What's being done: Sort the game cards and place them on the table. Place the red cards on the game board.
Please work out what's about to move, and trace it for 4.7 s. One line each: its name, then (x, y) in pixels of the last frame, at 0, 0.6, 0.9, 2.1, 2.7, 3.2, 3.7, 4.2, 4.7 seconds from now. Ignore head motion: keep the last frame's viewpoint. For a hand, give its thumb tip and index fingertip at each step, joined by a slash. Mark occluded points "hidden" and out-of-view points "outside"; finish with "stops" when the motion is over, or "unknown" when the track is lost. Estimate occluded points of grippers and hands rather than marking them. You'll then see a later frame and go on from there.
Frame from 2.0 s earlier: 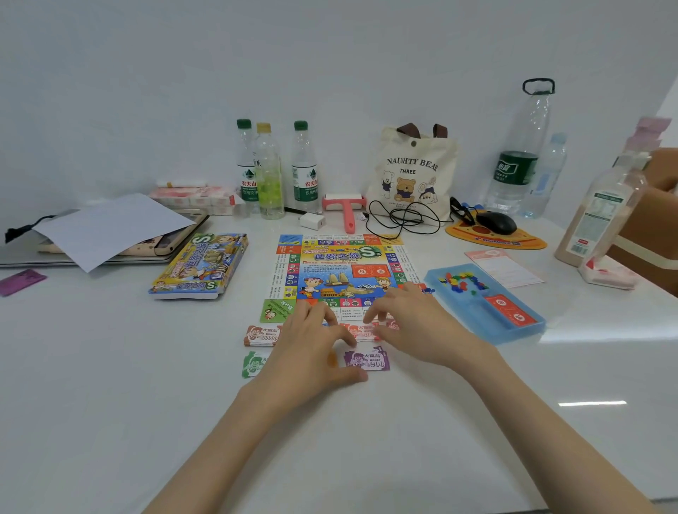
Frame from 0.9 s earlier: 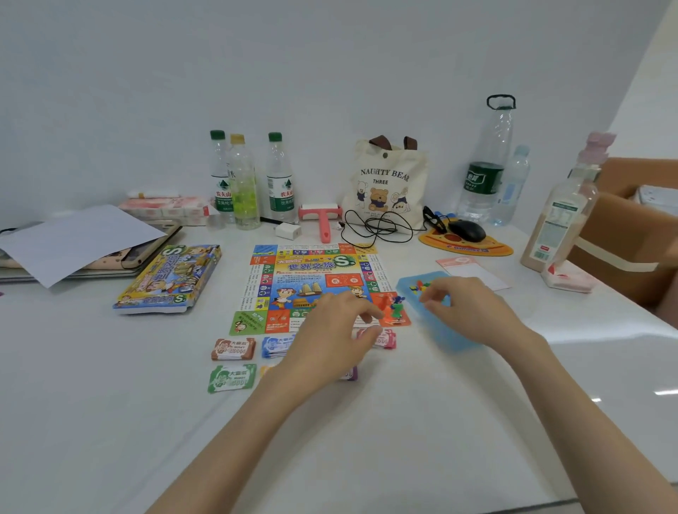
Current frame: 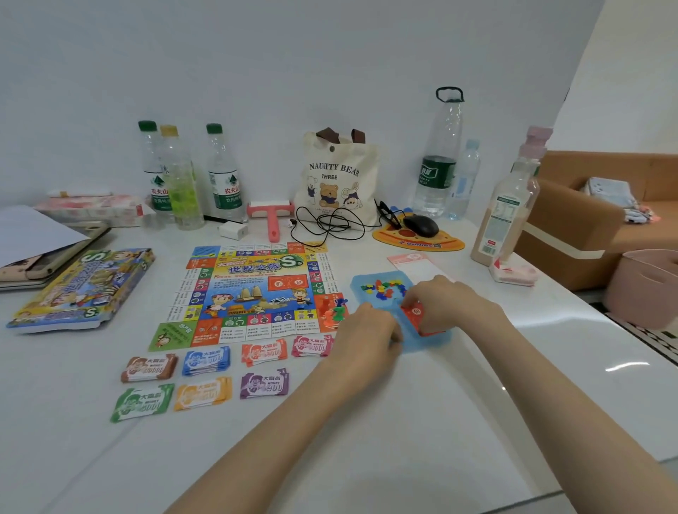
stack of red game cards: (422, 317) (425, 321) (424, 323) (441, 364) (423, 357) (278, 306) (194, 257) (194, 266) (201, 275)
left hand: (391, 334)/(399, 334) (388, 333)/(398, 335) (389, 332)/(396, 331) (389, 328)/(396, 322) (371, 311)/(378, 303) (277, 297)/(278, 293) (205, 261)/(206, 252) (208, 266)/(204, 259) (214, 276)/(214, 266)
right hand: (420, 320)/(399, 302) (417, 335)/(404, 303) (413, 335)/(404, 305) (411, 347)/(439, 316) (402, 366)/(424, 327) (288, 304)/(304, 285) (226, 254)/(221, 261) (223, 265)/(219, 270) (232, 275)/(234, 285)

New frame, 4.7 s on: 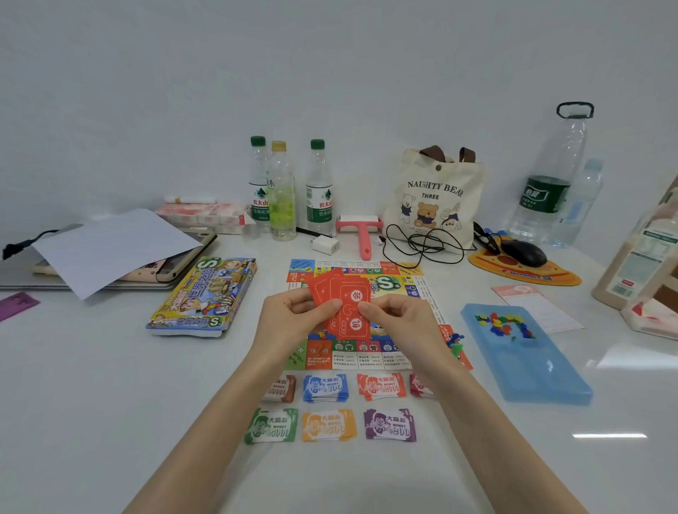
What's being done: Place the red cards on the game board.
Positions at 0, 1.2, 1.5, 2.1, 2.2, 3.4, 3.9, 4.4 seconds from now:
stack of red game cards: (343, 304) (335, 303) (346, 305) (348, 309) (347, 310) (337, 301) (344, 305) (318, 299)
left hand: (341, 302)/(338, 290) (334, 306)/(329, 294) (335, 308)/(330, 294) (344, 309)/(341, 295) (344, 309)/(341, 295) (334, 300)/(332, 289) (341, 306)/(336, 293) (325, 297)/(291, 255)
right hand: (358, 302)/(357, 312) (382, 292)/(382, 302) (376, 300)/(382, 309) (363, 313)/(373, 312) (360, 315)/(369, 316) (353, 313)/(361, 304) (355, 306)/(372, 278) (371, 292)/(385, 273)

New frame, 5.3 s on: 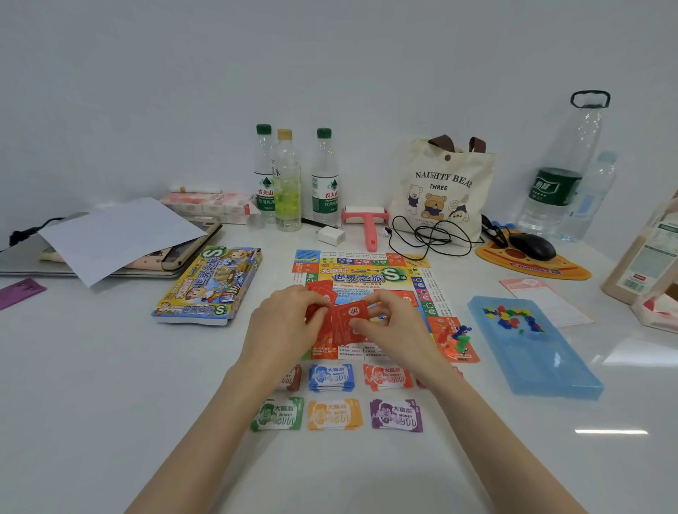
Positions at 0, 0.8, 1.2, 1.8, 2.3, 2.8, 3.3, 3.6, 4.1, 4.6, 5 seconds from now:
stack of red game cards: (323, 313) (327, 319) (331, 307) (329, 291) (321, 292) (323, 297) (326, 296) (335, 307) (351, 303) (350, 295) (344, 295)
red game card: (351, 321) (352, 320) (349, 310) (389, 278) (393, 307) (390, 311) stops
left hand: (328, 301)/(330, 294) (334, 313)/(338, 301) (339, 305)/(333, 301) (329, 289)/(335, 279) (320, 290)/(326, 278) (324, 295)/(328, 283) (327, 296)/(316, 296) (344, 308)/(314, 303) (340, 302)/(337, 289) (332, 295)/(330, 295) (330, 293)/(328, 293)
right hand: (350, 317)/(358, 307) (359, 310)/(358, 306) (363, 298)/(364, 297) (406, 270)/(406, 270) (409, 298)/(414, 292) (413, 294)/(413, 286) (369, 263)/(366, 268) (349, 287)/(350, 286) (375, 281)/(369, 280) (398, 269)/(395, 267) (390, 275)/(400, 271)

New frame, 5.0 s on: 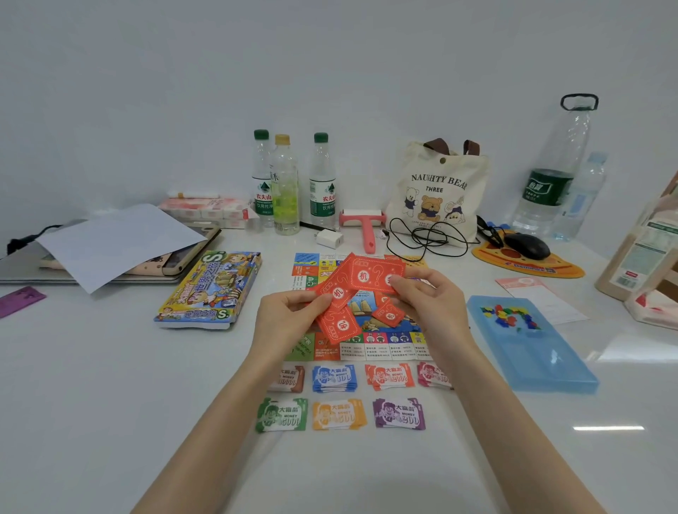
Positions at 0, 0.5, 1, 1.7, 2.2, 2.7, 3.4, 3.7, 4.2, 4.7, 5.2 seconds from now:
stack of red game cards: (345, 297) (347, 315) (334, 302) (318, 296) (341, 304) (327, 306) (325, 297) (322, 314) (325, 315) (324, 296) (279, 282)
left hand: (331, 295)/(329, 295) (337, 304)/(343, 301) (327, 294)/(301, 277) (330, 286)/(309, 262) (344, 297)/(345, 291) (327, 303)/(332, 304) (325, 304)/(318, 290) (325, 308)/(322, 298) (329, 310)/(331, 298) (320, 316)/(318, 308) (290, 279)/(295, 271)
right hand: (390, 276)/(399, 272) (379, 290)/(383, 288) (371, 294)/(366, 298) (378, 292)/(384, 287) (372, 294)/(375, 290) (379, 294)/(376, 292) (357, 304)/(363, 295) (352, 323)/(352, 314) (346, 315)/(340, 311) (330, 306)/(330, 306) (345, 265)/(349, 268)

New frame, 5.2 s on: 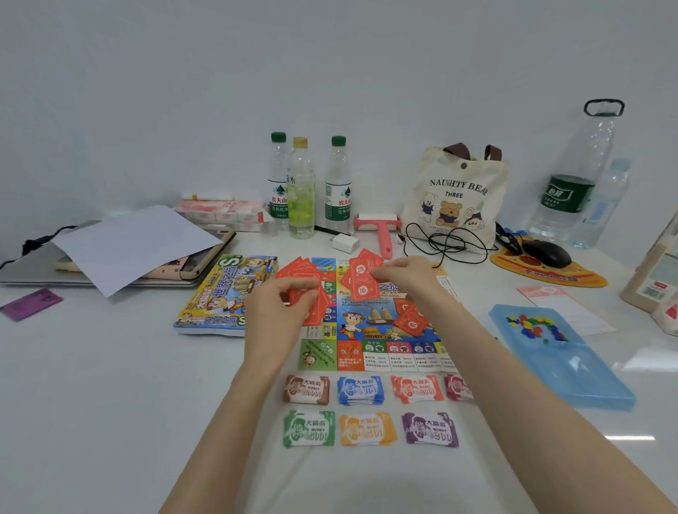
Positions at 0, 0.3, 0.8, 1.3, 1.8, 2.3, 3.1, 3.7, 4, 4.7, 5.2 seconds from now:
stack of red game cards: (303, 288) (296, 287) (289, 281) (294, 278) (295, 277) (296, 280) (296, 296) (292, 296) (298, 296) (300, 286) (303, 286)
red game card: (363, 278) (353, 269) (319, 267) (315, 269) (318, 269) (321, 267) (320, 285) (317, 278) (321, 275) (354, 277) (355, 282)
left hand: (315, 285)/(319, 277) (305, 286)/(309, 275) (319, 294)/(302, 271) (321, 292)/(308, 270) (324, 290)/(311, 272) (325, 289)/(313, 271) (308, 287)/(309, 290) (302, 282)/(305, 283) (306, 280)/(307, 280) (297, 277)/(302, 270) (294, 274)/(305, 269)
right hand: (367, 271)/(371, 274) (363, 266)/(370, 268) (331, 258)/(333, 263) (328, 266)/(330, 271) (334, 265)/(334, 269) (335, 269)/(338, 266) (354, 282)/(319, 257) (349, 264)/(341, 247) (349, 261)/(346, 264) (374, 276)/(383, 275) (377, 278)/(389, 273)

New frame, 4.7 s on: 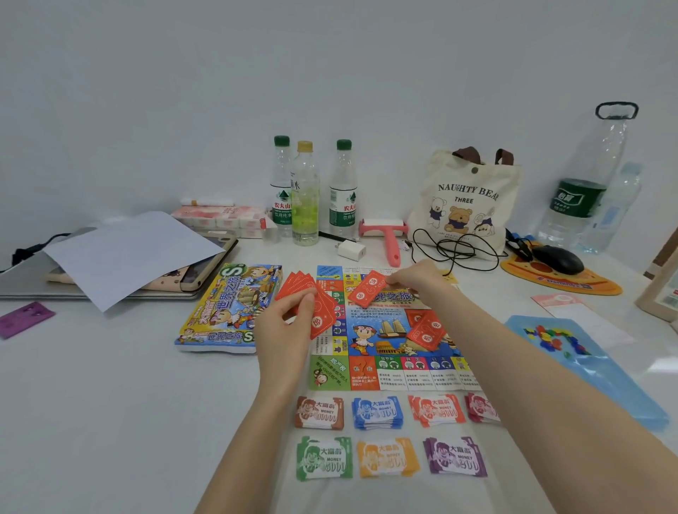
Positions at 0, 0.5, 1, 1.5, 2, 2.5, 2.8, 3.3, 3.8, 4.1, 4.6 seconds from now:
stack of red game cards: (310, 301) (314, 301) (314, 299) (332, 307) (370, 324) (374, 325) (385, 332) (382, 328) (384, 320) (383, 325) (387, 350)
left hand: (308, 292)/(313, 284) (305, 288)/(316, 282) (303, 287)/(315, 280) (337, 305)/(306, 270) (372, 316)/(359, 295) (369, 325)/(364, 313) (375, 330)/(367, 314) (368, 315)/(346, 284) (372, 312)/(371, 314) (361, 310)/(357, 318) (386, 337)/(382, 338)
right hand: (384, 286)/(393, 284) (386, 288)/(400, 283) (385, 270)/(386, 272) (349, 276)/(344, 284) (379, 294)/(375, 297) (422, 290)/(418, 291) (400, 315)/(402, 308) (407, 307)/(408, 303) (405, 299)/(407, 297) (398, 314)/(418, 307) (392, 331)/(406, 333)

